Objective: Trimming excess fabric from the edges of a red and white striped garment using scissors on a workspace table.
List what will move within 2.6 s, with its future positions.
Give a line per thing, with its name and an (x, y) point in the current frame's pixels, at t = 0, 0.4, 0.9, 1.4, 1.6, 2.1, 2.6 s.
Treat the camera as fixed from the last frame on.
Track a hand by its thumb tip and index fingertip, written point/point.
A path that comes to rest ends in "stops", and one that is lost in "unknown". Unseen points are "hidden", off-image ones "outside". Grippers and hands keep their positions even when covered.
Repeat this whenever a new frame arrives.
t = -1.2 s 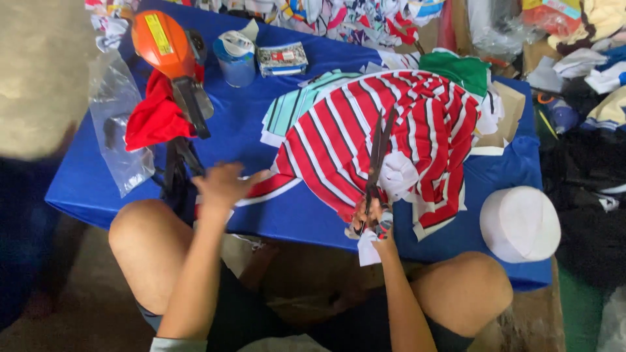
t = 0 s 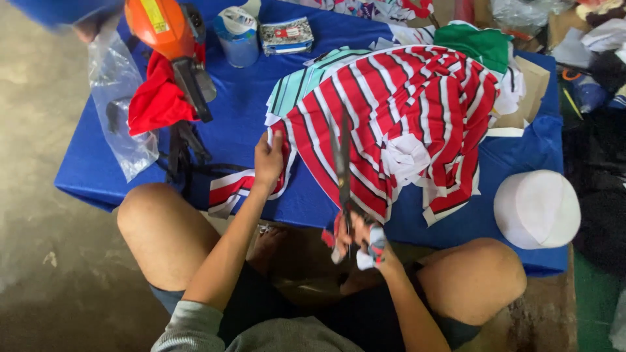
large black scissors: (345, 194) (317, 226) (320, 210) (322, 210) (322, 209) (327, 206) (331, 203)
left hand: (284, 127)/(287, 134) (271, 129)/(274, 134) (292, 135)/(287, 134) (307, 143)/(297, 142) (307, 143)/(298, 142) (320, 153)/(309, 145) (316, 160)/(315, 149)
right hand: (360, 234)/(354, 245) (319, 250)/(332, 265) (326, 243)/(324, 252) (321, 234)/(324, 247) (320, 236)/(325, 249) (334, 235)/(328, 243) (338, 234)/(332, 246)

